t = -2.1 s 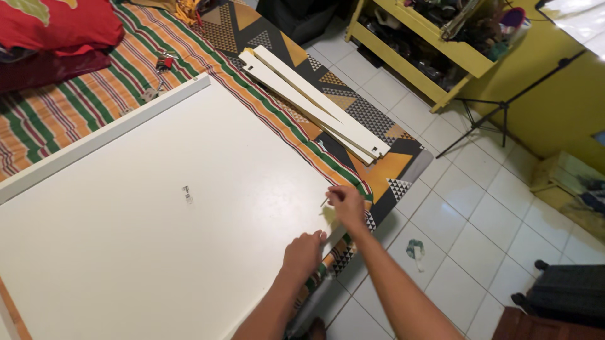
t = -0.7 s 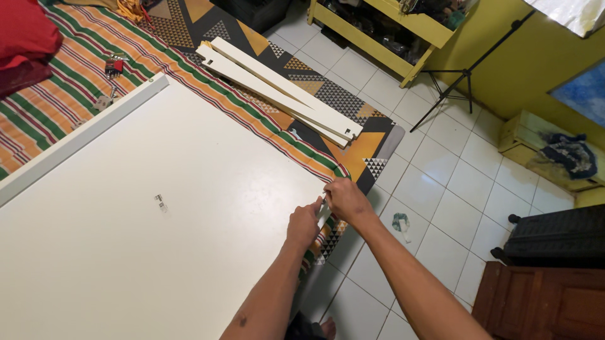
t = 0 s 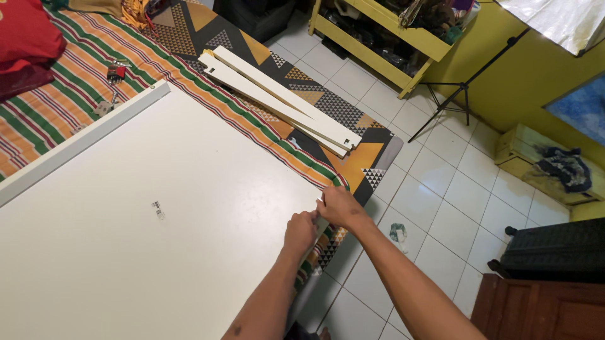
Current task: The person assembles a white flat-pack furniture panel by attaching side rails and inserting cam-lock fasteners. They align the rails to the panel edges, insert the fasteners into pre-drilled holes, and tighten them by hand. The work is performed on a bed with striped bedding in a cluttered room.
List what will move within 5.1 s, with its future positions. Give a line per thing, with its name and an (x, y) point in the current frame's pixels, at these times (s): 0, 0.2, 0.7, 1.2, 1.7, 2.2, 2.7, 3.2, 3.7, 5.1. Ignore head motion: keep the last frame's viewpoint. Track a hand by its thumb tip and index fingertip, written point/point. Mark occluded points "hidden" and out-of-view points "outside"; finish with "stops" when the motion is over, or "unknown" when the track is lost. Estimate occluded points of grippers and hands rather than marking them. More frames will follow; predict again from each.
small metal hex key: (321, 200) (318, 202) (319, 207) (321, 211) (324, 203) (321, 203) (321, 205) (321, 208) (327, 204) (184, 91)
left hand: (317, 227)/(318, 215) (317, 226)/(316, 219) (315, 229)/(317, 207) (315, 229)/(312, 213) (318, 228)/(312, 216) (309, 232)/(312, 213) (300, 236)/(304, 230) (301, 241)/(304, 229) (301, 244)/(302, 234) (167, 133)/(168, 124)
right hand: (318, 202)/(324, 205) (323, 206)/(319, 201) (318, 204)/(329, 206) (327, 220)/(327, 213) (320, 201)/(325, 204) (324, 202)/(317, 204) (323, 204)/(318, 205) (330, 206)/(321, 204) (339, 201)/(325, 200) (187, 80)/(185, 80)

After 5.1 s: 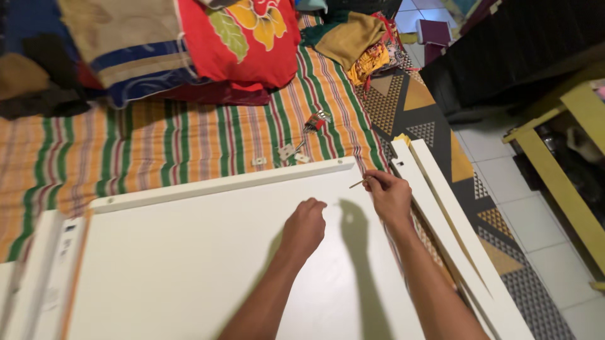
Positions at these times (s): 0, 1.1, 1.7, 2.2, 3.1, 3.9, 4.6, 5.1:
small metal hex key: (358, 183) (343, 152) (342, 152) (342, 151) (335, 157) (345, 150) (338, 158) (337, 161)
left hand: (319, 217)/(324, 208) (338, 168)/(336, 165) (339, 165)/(337, 164) (340, 166)/(339, 163) (339, 170)/(337, 165) (341, 169)/(338, 167) (335, 175)/(339, 168) (334, 171)/(337, 165)
right hand: (369, 176)/(366, 173) (355, 148)/(344, 145) (350, 148)/(347, 147) (354, 146)/(343, 146) (343, 159)/(348, 155) (348, 149)/(353, 141) (347, 155)/(341, 158) (341, 152)/(342, 154)

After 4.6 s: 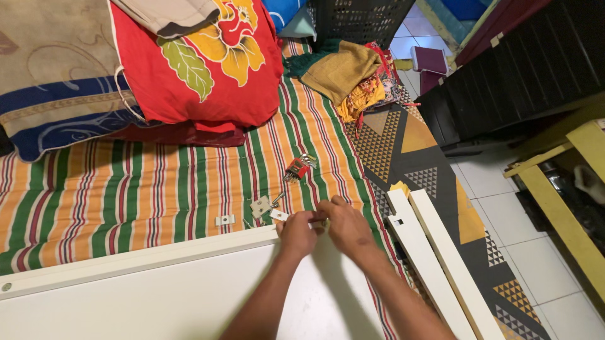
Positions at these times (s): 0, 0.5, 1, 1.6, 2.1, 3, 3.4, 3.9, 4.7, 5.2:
left hand: (317, 230)/(322, 221) (315, 227)/(318, 219) (316, 230)/(319, 218) (310, 226)/(311, 227) (312, 229)/(315, 224) (314, 230)/(318, 220) (313, 230)/(318, 219) (315, 228)/(317, 222) (324, 229)/(316, 214) (316, 227)/(317, 220)
right hand: (330, 213)/(322, 215) (323, 211)/(324, 212) (327, 207)/(330, 204) (324, 203)/(327, 204) (327, 215)/(314, 217) (322, 203)/(329, 200) (320, 203)/(316, 206) (323, 214)/(323, 203) (334, 205)/(333, 203) (316, 211)/(316, 209)

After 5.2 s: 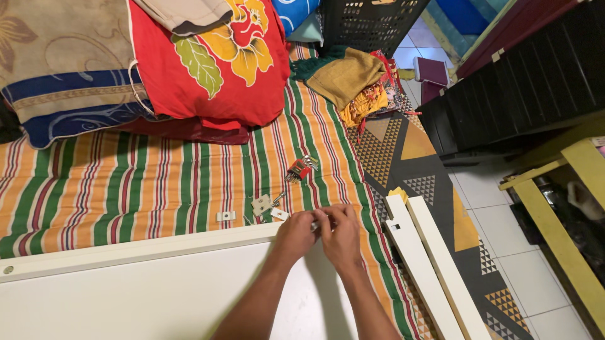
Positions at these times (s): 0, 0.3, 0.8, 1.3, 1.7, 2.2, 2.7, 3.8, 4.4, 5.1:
small metal hex key: (317, 224) (327, 219) (316, 231) (311, 236) (167, 259) outside outside outside outside outside
left hand: (319, 229)/(320, 222) (326, 229)/(319, 219) (323, 222)/(316, 224) (316, 230)/(313, 225) (125, 256)/(109, 239) (4, 282)/outside (3, 283)/outside (23, 271)/(22, 258) (28, 271)/(27, 262) (14, 273)/(16, 259)
right hand: (320, 213)/(320, 212) (336, 213)/(335, 202) (336, 218)/(335, 213) (329, 225)/(328, 219) (177, 247)/(188, 238) outside/(1, 254) outside outside outside outside

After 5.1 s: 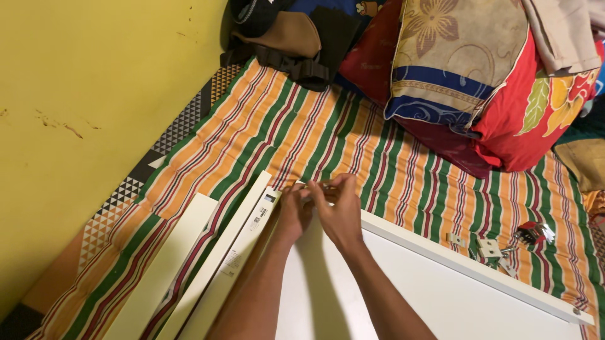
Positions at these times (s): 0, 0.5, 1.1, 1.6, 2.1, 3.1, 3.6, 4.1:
right hand: (314, 184)/(328, 185) (346, 181)/(345, 181) (331, 188)/(327, 181) (333, 180)/(338, 183) (333, 177)/(324, 183) (323, 189)/(327, 185) (324, 187)/(322, 185) (334, 181)/(331, 177)

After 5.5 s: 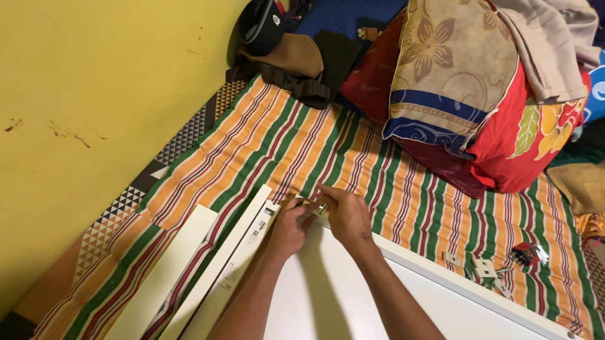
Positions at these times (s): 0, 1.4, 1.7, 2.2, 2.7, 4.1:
left hand: (314, 218)/(319, 202) (313, 215)/(319, 206) (316, 211)/(317, 203) (306, 197)/(309, 184) (295, 209)/(307, 197) (294, 214)/(310, 198)
right hand: (327, 197)/(323, 186) (325, 212)/(329, 206) (324, 214)/(319, 203) (318, 216)/(314, 209) (320, 207)/(323, 210) (322, 209)/(321, 204)

